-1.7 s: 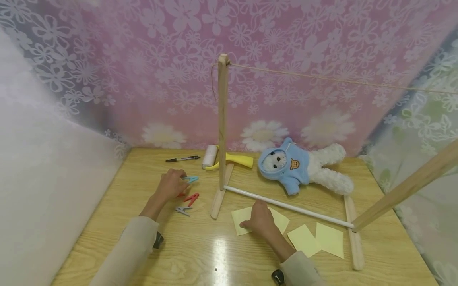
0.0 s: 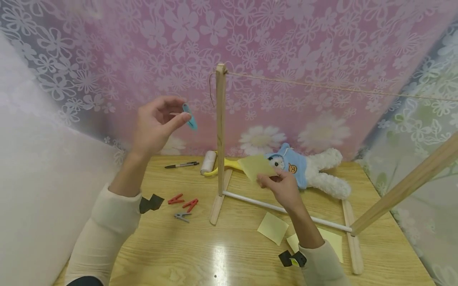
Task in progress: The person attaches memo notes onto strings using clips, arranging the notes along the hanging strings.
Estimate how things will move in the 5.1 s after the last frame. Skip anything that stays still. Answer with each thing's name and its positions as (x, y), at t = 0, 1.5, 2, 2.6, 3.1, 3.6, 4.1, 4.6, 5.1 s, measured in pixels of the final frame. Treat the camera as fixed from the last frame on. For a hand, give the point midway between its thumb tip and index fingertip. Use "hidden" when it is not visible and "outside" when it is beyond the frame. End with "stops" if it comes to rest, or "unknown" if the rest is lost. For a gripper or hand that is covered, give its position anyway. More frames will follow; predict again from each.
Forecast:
light blue clothespin: (190, 118) (247, 68) (245, 75) stops
yellow memo note: (257, 169) (248, 104) stops
left hand: (193, 110) (254, 54) (252, 63) (253, 66) (254, 66) (233, 61) (198, 108) (189, 168) (184, 196)
right hand: (264, 178) (249, 117) (248, 114) (247, 115) (246, 118) (251, 120) (264, 148) (276, 191) (282, 217)

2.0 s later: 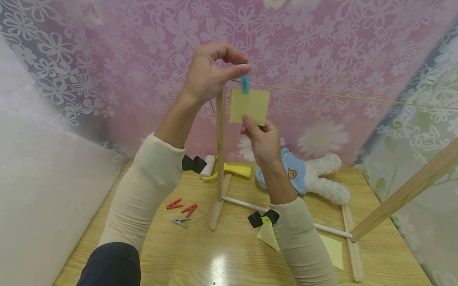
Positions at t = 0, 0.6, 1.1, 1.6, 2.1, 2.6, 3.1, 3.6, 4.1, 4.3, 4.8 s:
red clothespin: (174, 205) (174, 205) (174, 205) (174, 205) (174, 205) (174, 205) (174, 205) (176, 205) (176, 201) (176, 200) (178, 181)
yellow memo note: (268, 236) (268, 236) (268, 236) (268, 236) (268, 236) (268, 236) (268, 236) (274, 235) (271, 233) (273, 229) (277, 217)
left hand: (252, 69) (254, 72) (254, 72) (233, 67) (198, 112) (189, 173) (183, 200) (184, 206) (187, 205) (187, 203) (189, 182)
right hand: (249, 119) (247, 120) (246, 123) (251, 125) (264, 153) (275, 196) (282, 222) (283, 232) (282, 234) (283, 233) (283, 223)

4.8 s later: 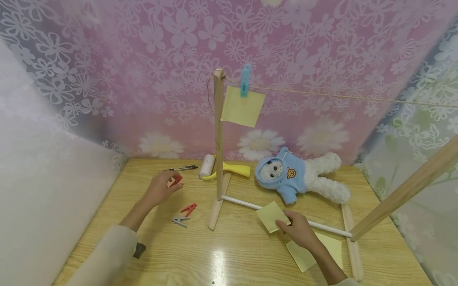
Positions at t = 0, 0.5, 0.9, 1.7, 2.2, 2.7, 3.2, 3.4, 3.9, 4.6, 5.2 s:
red clothespin: (175, 180) (190, 158) (210, 129) (270, 88) (285, 79) (285, 82) (285, 88) (286, 89) stops
yellow memo note: (273, 217) (276, 201) (279, 181) (280, 143) (287, 122) (287, 115) (286, 115) (286, 116) (285, 118) (275, 116) (280, 118)
left hand: (188, 181) (200, 158) (216, 132) (275, 82) (293, 70) (293, 74) (293, 81) (294, 81) (294, 81) (271, 77) (210, 139)
right hand: (282, 222) (283, 208) (284, 186) (285, 153) (290, 132) (289, 125) (289, 125) (288, 126) (289, 127) (288, 135) (289, 149)

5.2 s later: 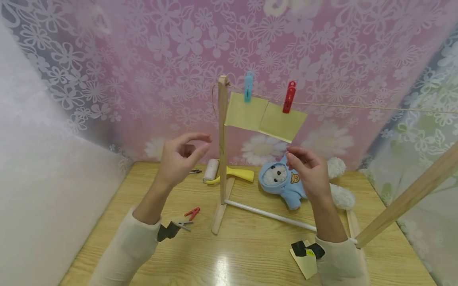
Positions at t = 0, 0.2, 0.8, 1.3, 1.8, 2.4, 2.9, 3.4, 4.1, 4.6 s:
red clothespin: (193, 213) (193, 213) (193, 213) (193, 213) (192, 212) (191, 207) (189, 196) (195, 189) (219, 175) (258, 156)
yellow memo note: (306, 263) (306, 263) (306, 263) (306, 263) (304, 258) (303, 259) (297, 246) (302, 229) (308, 202) (318, 173)
left hand: (214, 143) (207, 161) (198, 195) (196, 207) (196, 216) (196, 211) (196, 194) (203, 182) (231, 171) (266, 152)
right hand: (291, 154) (294, 169) (303, 213) (311, 241) (309, 249) (309, 250) (308, 238) (314, 226) (318, 200) (323, 175)

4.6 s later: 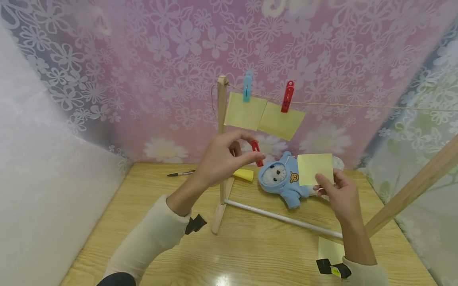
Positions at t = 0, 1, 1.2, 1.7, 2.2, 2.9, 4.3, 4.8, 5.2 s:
red clothespin: (257, 153) (329, 93) (332, 92) (331, 98) (330, 107) (328, 108) (331, 105) stops
yellow memo note: (316, 169) (322, 139) (324, 136) (328, 132) (329, 131) (327, 132) (326, 124) stops
left hand: (265, 151) (340, 93) (344, 90) (344, 94) (344, 102) (348, 107) (229, 165) (207, 198) (199, 212)
right hand: (322, 174) (326, 150) (327, 147) (330, 140) (330, 139) (330, 142) (327, 162) (325, 198) (329, 228)

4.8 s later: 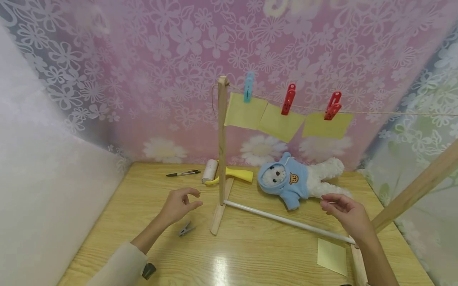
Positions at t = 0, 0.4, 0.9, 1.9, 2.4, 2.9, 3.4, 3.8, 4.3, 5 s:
gray clothespin: (186, 230) (186, 230) (188, 227) (190, 223) (190, 216) (196, 195) (212, 167) (245, 151) (314, 136) (380, 108)
yellow memo note: (332, 257) (332, 257) (331, 257) (330, 260) (330, 258) (329, 233) (334, 206) (345, 186) (364, 165) (375, 149)
left hand: (207, 199) (198, 213) (197, 227) (199, 225) (201, 215) (206, 195) (219, 167) (251, 153) (317, 138) (388, 107)
right hand: (325, 200) (328, 230) (330, 247) (332, 259) (337, 250) (335, 225) (337, 205) (346, 188) (363, 170) (379, 159)

